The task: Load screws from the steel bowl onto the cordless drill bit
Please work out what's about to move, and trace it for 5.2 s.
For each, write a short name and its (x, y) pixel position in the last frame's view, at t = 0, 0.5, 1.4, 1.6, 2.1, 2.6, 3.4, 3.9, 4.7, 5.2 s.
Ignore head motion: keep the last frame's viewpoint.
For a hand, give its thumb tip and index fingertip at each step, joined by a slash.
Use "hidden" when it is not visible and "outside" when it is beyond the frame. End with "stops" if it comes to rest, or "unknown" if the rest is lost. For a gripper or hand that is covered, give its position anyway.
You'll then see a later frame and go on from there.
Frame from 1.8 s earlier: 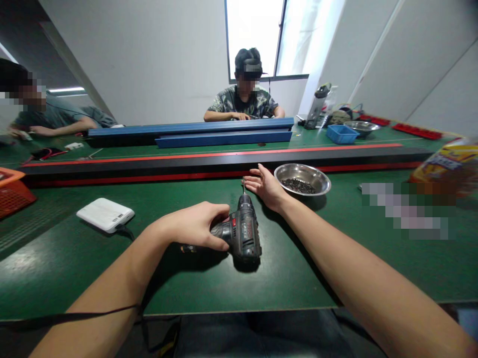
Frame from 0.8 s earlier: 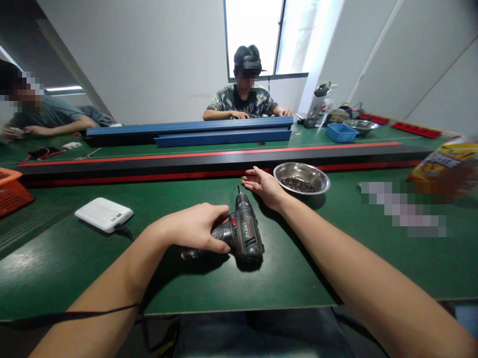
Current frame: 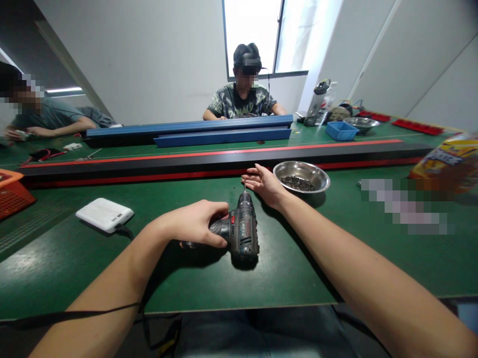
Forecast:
black cordless drill: (241, 233) (241, 232) (241, 232) (240, 232) (240, 232) (241, 233) (242, 233) (241, 218) (240, 213) (240, 213)
left hand: (227, 246)/(223, 226) (226, 246)/(224, 226) (226, 246)/(223, 226) (226, 246)/(225, 226) (226, 246)/(224, 225) (227, 246)/(225, 225) (227, 246)/(226, 225) (227, 232)/(222, 216) (228, 224)/(224, 211) (229, 224)/(224, 211)
right hand: (256, 165)/(250, 171) (257, 165)/(250, 171) (248, 169)/(245, 177) (250, 169)/(245, 178) (251, 170)/(247, 177) (250, 171)/(245, 177) (250, 169)/(243, 177) (250, 166)/(249, 170) (258, 175)/(272, 169) (252, 179)/(262, 172)

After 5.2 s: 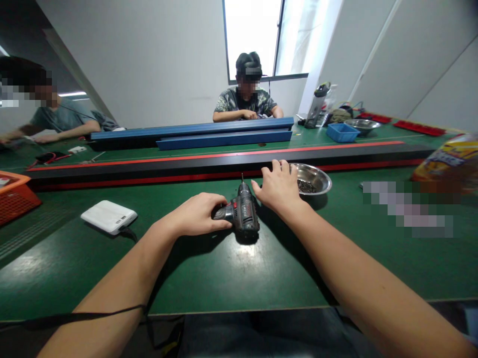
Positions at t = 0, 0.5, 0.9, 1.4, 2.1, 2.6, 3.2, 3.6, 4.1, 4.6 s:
black cordless drill: (243, 215) (243, 215) (243, 215) (240, 227) (240, 232) (241, 233) (240, 232) (240, 232) (242, 222) (242, 217)
left hand: (232, 226)/(227, 213) (232, 225)/(227, 212) (232, 226)/(227, 213) (227, 242)/(220, 225) (223, 250)/(225, 228) (223, 249)/(227, 227) (225, 246)/(223, 228) (225, 246)/(224, 228) (229, 233)/(227, 223) (229, 229)/(229, 219)
right hand: (253, 181)/(263, 175) (252, 184)/(262, 177) (251, 185)/(261, 178) (245, 193)/(242, 190) (241, 196)/(238, 188) (242, 197)/(237, 188) (246, 189)/(248, 185) (247, 188)/(247, 184) (250, 183)/(248, 180) (251, 181)/(248, 175)

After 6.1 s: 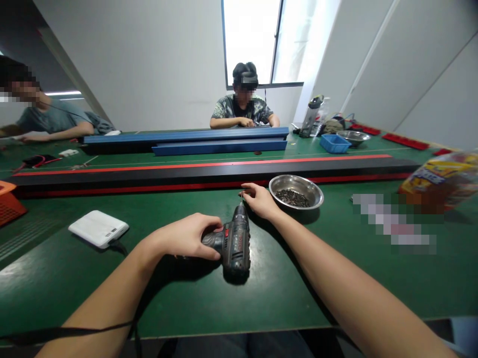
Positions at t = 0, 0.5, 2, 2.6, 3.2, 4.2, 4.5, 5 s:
black cordless drill: (235, 245) (234, 241) (236, 247) (236, 246) (237, 246) (238, 246) (239, 234) (239, 231)
left hand: (220, 258)/(218, 240) (220, 254)/(219, 237) (222, 259)/(224, 241) (223, 259)/(224, 240) (223, 258)/(225, 241) (224, 259)/(225, 240) (229, 247)/(226, 231) (228, 242)/(225, 226)

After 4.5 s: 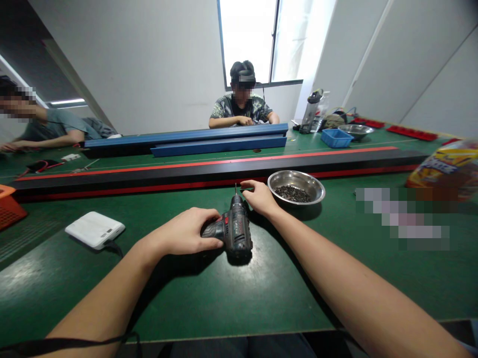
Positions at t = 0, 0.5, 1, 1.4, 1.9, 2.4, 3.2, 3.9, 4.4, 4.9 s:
black cordless drill: (235, 231) (235, 227) (235, 226) (235, 227) (234, 235) (233, 235) (231, 235) (232, 238) (230, 250) (229, 250)
small black screw: hidden hidden hidden hidden hidden hidden hidden (244, 184) (239, 188) (237, 192)
left hand: (223, 244)/(221, 227) (222, 239)/(220, 223) (224, 239)/(218, 226) (223, 238)/(218, 225) (220, 249)/(217, 233) (219, 248)/(216, 233) (217, 249)/(216, 232) (217, 254)/(213, 236) (211, 269)/(214, 243) (211, 267)/(214, 243)
right hand: (244, 193)/(239, 184) (242, 194)/(235, 191) (242, 192)/(236, 191) (240, 189)/(237, 191) (259, 181)/(275, 189) (259, 183)/(275, 196) (278, 180)/(273, 178) (246, 183)/(243, 181) (239, 187)/(237, 188) (241, 192)/(235, 190)

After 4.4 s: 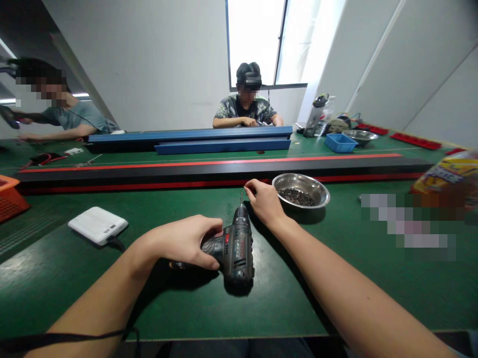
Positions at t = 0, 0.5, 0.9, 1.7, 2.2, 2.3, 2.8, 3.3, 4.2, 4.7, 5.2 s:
black cordless drill: (235, 251) (235, 251) (235, 251) (236, 251) (236, 241) (238, 238) (237, 227) stops
left hand: (217, 269)/(220, 244) (217, 268)/(220, 244) (218, 268)/(222, 243) (219, 267)/(222, 243) (223, 256)/(216, 239) (224, 250)/(217, 235) (223, 238)/(223, 221) (223, 239)/(218, 226) stops
right hand: (245, 188)/(242, 189) (246, 193)/(241, 191) (244, 192)/(240, 190) (245, 194)/(238, 188) (247, 190)/(242, 185) (250, 187)/(244, 182) (279, 178)/(282, 185) (255, 221)/(266, 228) (257, 226)/(260, 228) (260, 231)/(263, 237) (254, 198)/(256, 200)

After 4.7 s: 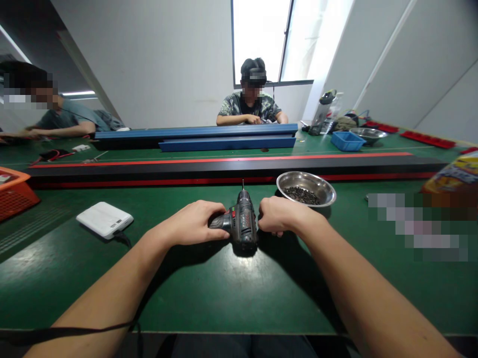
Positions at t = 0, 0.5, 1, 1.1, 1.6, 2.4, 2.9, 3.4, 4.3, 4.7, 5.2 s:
black cordless drill: (241, 224) (242, 224) (241, 229) (241, 232) (241, 236) (241, 237) (241, 237) (241, 240) (241, 254) stops
left hand: (229, 235)/(224, 222) (228, 236)/(224, 223) (229, 243)/(222, 229) (228, 246)/(220, 231) (228, 252)/(222, 234) (228, 253)/(221, 235) (228, 253)/(222, 235) (227, 256)/(221, 237) (221, 272)/(228, 245) stops
right hand: (265, 228)/(268, 234) (259, 195)/(261, 197) (295, 183)/(303, 188) (293, 184)/(302, 189) (286, 185)/(297, 189) (294, 189)/(290, 186) (286, 172)/(284, 172) (251, 187)/(246, 186) (249, 189)/(247, 189) (247, 188)/(247, 192) (248, 184)/(246, 192)

